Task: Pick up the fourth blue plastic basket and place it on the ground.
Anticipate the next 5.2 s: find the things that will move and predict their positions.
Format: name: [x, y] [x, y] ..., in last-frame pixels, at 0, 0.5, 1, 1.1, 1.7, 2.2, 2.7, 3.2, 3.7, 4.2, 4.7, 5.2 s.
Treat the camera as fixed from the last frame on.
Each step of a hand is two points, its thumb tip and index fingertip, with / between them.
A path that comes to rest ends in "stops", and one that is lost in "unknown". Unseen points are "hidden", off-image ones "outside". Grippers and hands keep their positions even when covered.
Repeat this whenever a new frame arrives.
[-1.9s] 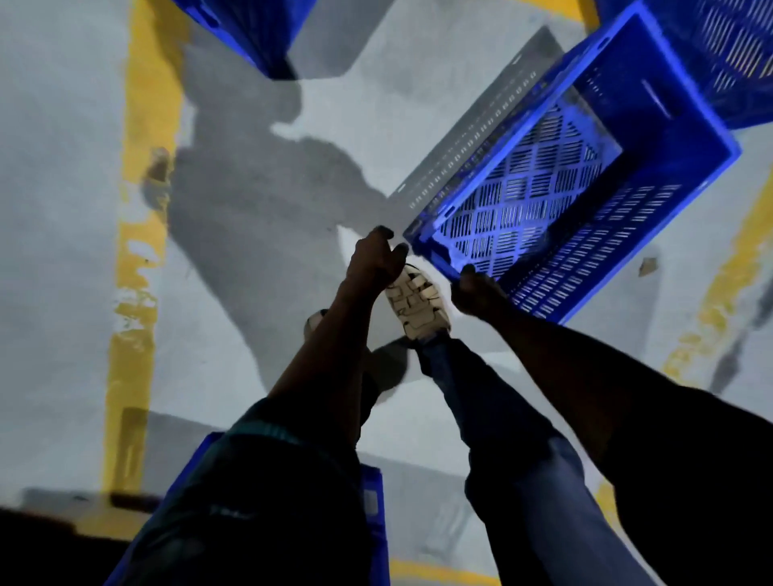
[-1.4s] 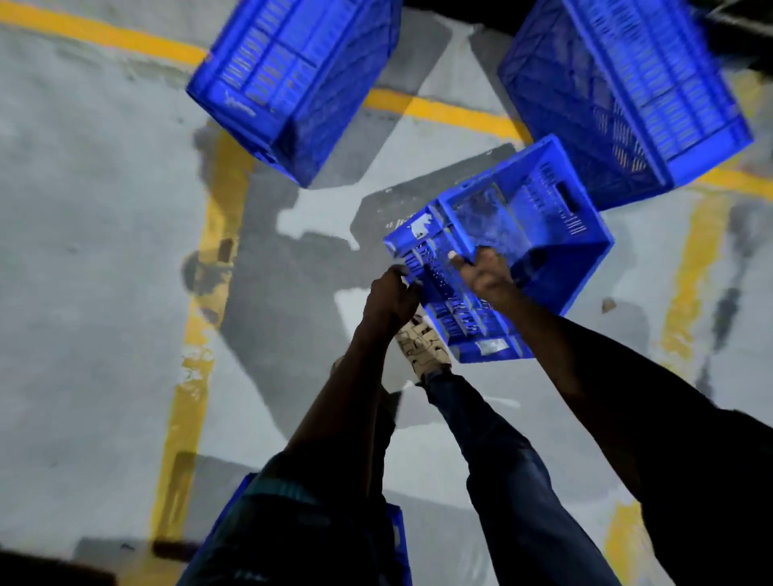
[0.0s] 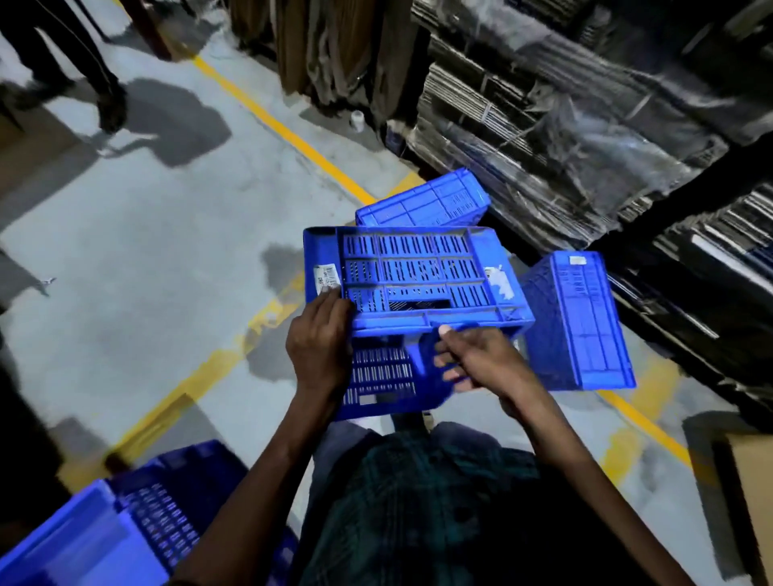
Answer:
blue perforated plastic basket: [413, 308] [373, 318] [247, 391] [211, 403] [152, 417] [160, 510] outside outside outside outside outside outside
left hand: [345, 319]/[348, 310] [319, 388]/[317, 360] [124, 500]/outside [121, 519]/outside [210, 540]/outside outside outside outside outside outside outside outside
right hand: [442, 325]/[445, 347] [395, 364]/[399, 340] [235, 373]/[233, 345] [195, 369]/[213, 333] [51, 363]/[53, 314] [26, 379]/[66, 332] outside outside outside outside outside outside

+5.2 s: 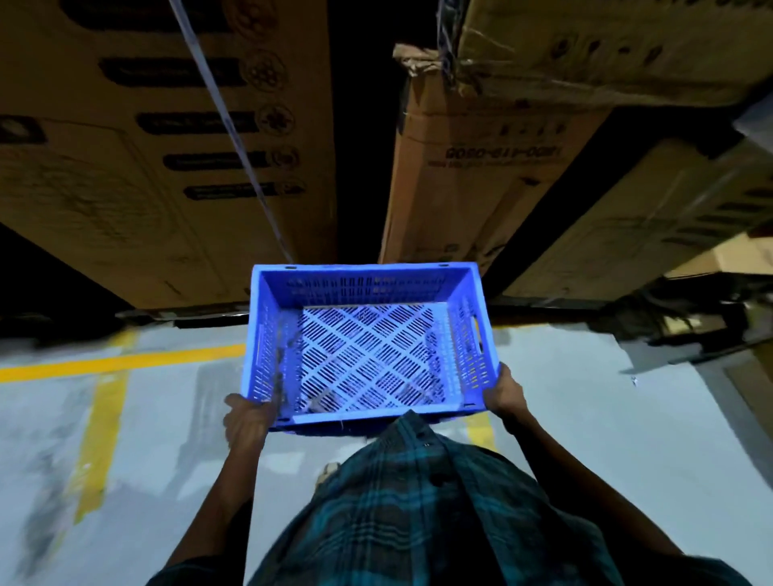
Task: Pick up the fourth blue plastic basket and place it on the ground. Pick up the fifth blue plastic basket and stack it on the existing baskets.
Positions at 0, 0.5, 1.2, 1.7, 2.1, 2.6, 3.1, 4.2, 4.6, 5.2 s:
blue perforated plastic basket: [370, 346] [382, 336] [382, 335] [364, 304] stops
left hand: [277, 399]/[250, 408] [270, 399]/[254, 395] [284, 427]/[242, 413] outside outside outside outside outside outside outside
right hand: [481, 391]/[494, 371] [465, 381]/[509, 385] [422, 415]/[445, 392] [359, 537]/[350, 498] outside outside outside outside outside outside

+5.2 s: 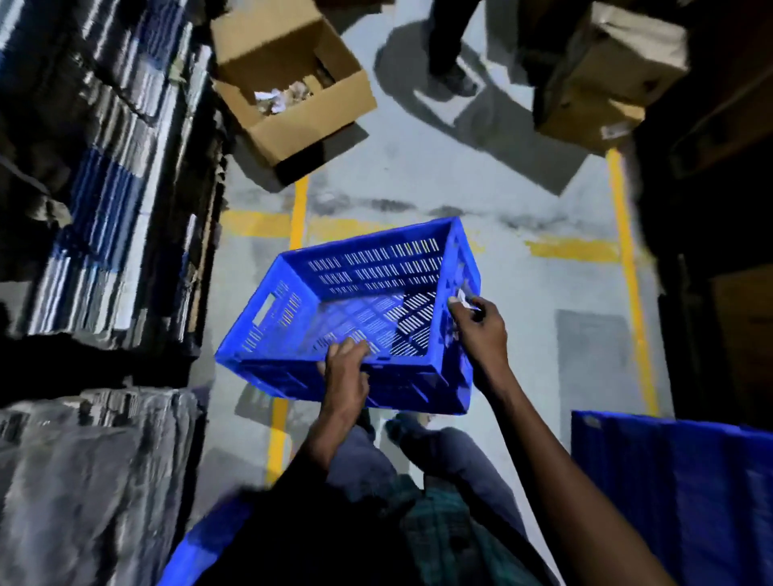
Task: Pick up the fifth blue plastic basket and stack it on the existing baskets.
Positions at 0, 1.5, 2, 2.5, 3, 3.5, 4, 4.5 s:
blue perforated plastic basket: [356, 317] outside outside outside outside outside outside outside
left hand: [359, 388]/[373, 364] [617, 472]/[616, 423] [651, 463]/[634, 443] [730, 476]/[702, 437] outside outside outside outside
right hand: [453, 300]/[464, 301] outside outside outside outside outside outside outside

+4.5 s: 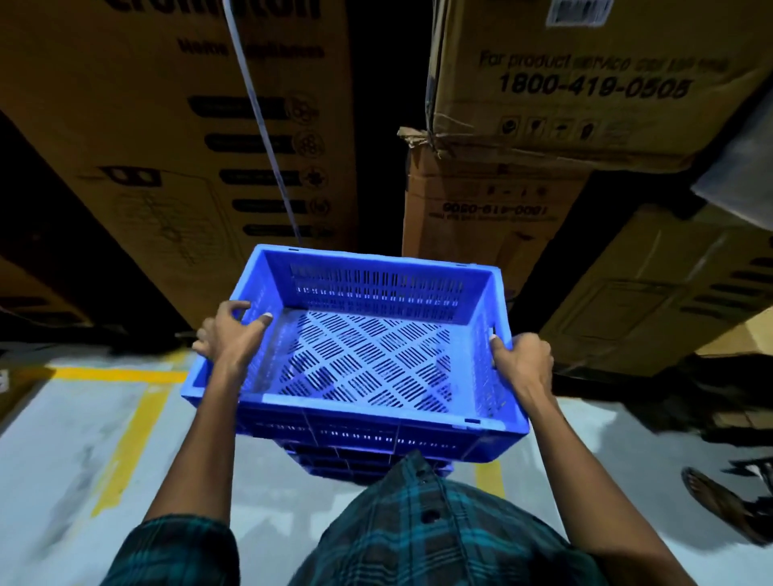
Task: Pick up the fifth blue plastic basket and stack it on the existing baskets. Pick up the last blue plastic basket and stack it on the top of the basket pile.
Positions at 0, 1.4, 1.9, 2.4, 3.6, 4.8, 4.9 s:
blue perforated plastic basket: [368, 350] [387, 334] [393, 334] [387, 329] [381, 335] [397, 374] [397, 374]
left hand: [270, 314]/[249, 308] [258, 272]/[251, 290] [285, 303]/[269, 313] [288, 304]/[271, 309] [341, 369]/[321, 362] outside outside
right hand: [494, 334]/[504, 360] [490, 324]/[499, 336] [490, 323]/[502, 336] [492, 330]/[504, 341] [473, 367]/[507, 352] outside outside

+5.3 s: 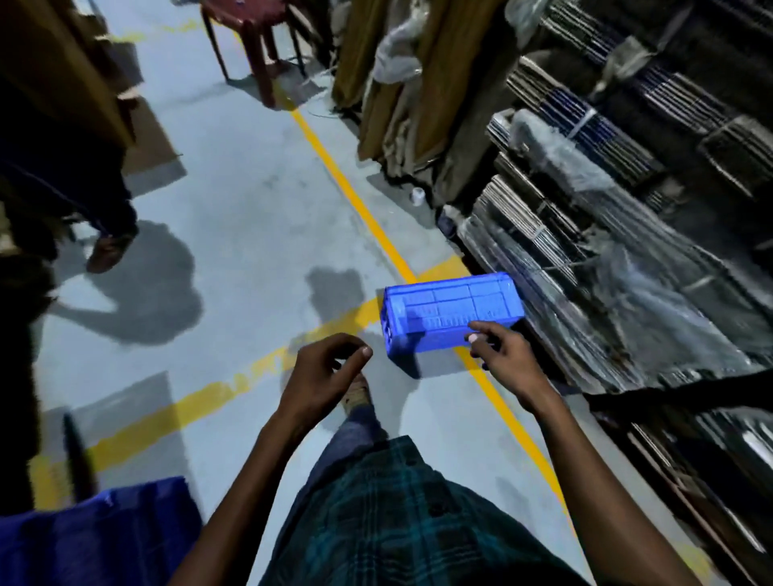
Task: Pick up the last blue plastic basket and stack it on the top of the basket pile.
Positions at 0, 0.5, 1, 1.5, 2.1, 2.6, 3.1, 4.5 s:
blue perforated plastic basket: [449, 313] [449, 313] [449, 313] [451, 309] [428, 267] [411, 231] [405, 267] [133, 484]
left hand: [370, 346]/[369, 353] [435, 242]/[429, 248] [430, 267]/[423, 264] [437, 296]/[424, 292] [431, 263]/[417, 259] [361, 201]/[347, 226] [306, 317]/[313, 354] [78, 491]/[26, 568]
right hand: [472, 336]/[469, 326] [496, 282]/[494, 278] [470, 277]/[471, 273] [461, 296]/[461, 285] [452, 269]/[459, 268] [442, 256]/[434, 242] [448, 267]/[433, 254] [271, 423]/[272, 409]

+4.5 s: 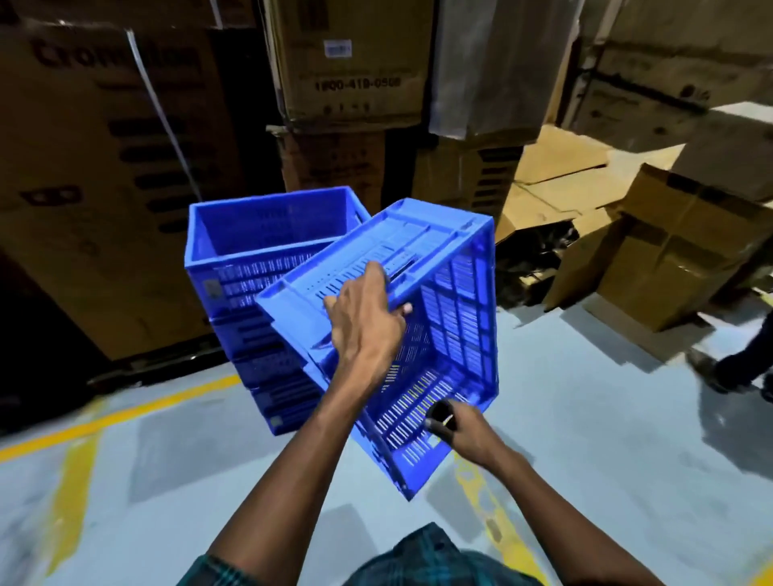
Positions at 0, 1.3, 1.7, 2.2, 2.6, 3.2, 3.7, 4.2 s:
blue perforated plastic basket: [399, 332] [401, 310] [354, 274] [284, 220] [283, 186] [281, 179] [274, 174] [271, 174]
left hand: [407, 299]/[385, 287] [367, 306]/[332, 324] [237, 294]/[227, 316] [166, 228]/[156, 239] [176, 186]/[167, 202] [169, 170]/[159, 180] [165, 157]/[159, 166] [183, 138]/[184, 142]
right hand: [422, 422]/[432, 424] [495, 342]/[501, 343] [460, 246]/[469, 243] [403, 181]/[422, 188] [373, 138]/[391, 143] [343, 133]/[361, 137] [335, 136]/[352, 134] [330, 149]/[347, 143]

